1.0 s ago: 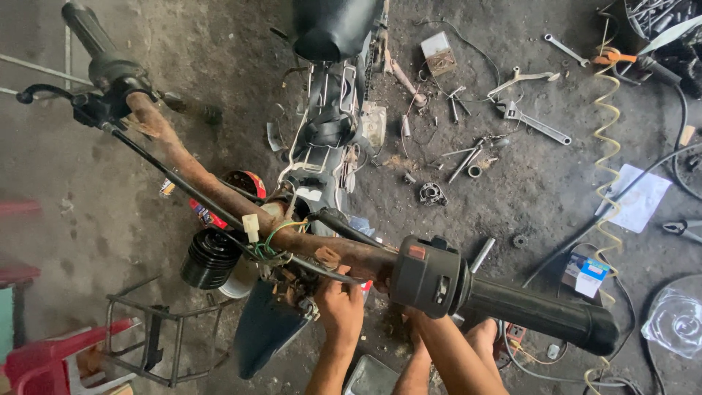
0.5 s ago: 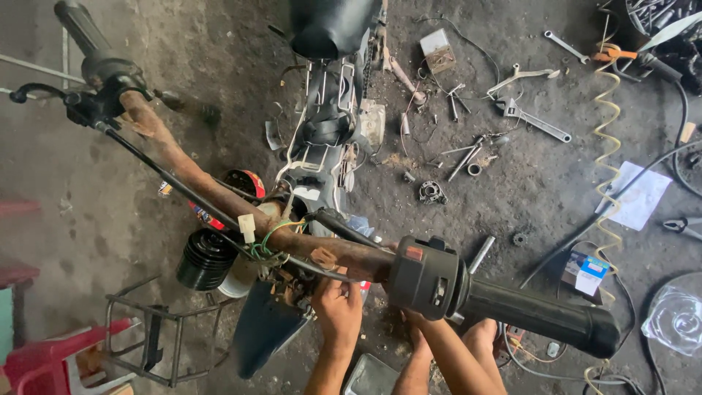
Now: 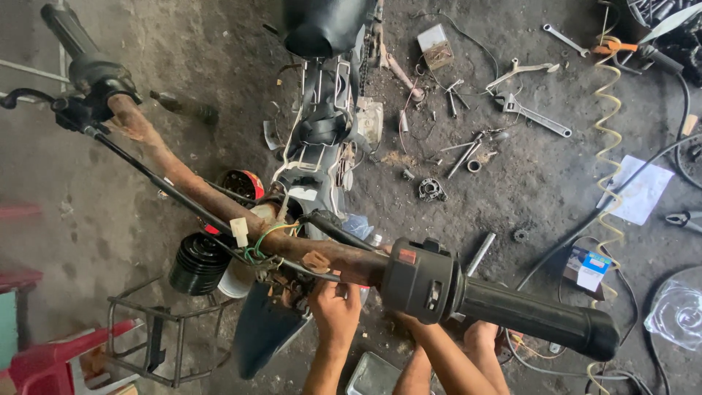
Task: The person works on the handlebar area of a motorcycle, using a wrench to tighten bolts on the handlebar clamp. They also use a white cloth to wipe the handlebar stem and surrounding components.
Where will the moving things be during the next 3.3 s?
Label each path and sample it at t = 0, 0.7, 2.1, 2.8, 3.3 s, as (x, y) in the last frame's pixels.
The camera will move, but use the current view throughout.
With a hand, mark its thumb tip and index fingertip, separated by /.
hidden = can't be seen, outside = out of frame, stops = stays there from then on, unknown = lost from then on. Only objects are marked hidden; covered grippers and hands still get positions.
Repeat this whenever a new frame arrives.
left hand: (349, 275)/(346, 272) (353, 274)/(347, 269) (357, 270)/(352, 283) (329, 288)/(332, 287) (343, 296)/(350, 290)
right hand: (391, 273)/(402, 247) (429, 301)/(439, 279) (424, 305)/(429, 292) (422, 309)/(434, 281) (382, 284)/(387, 280)

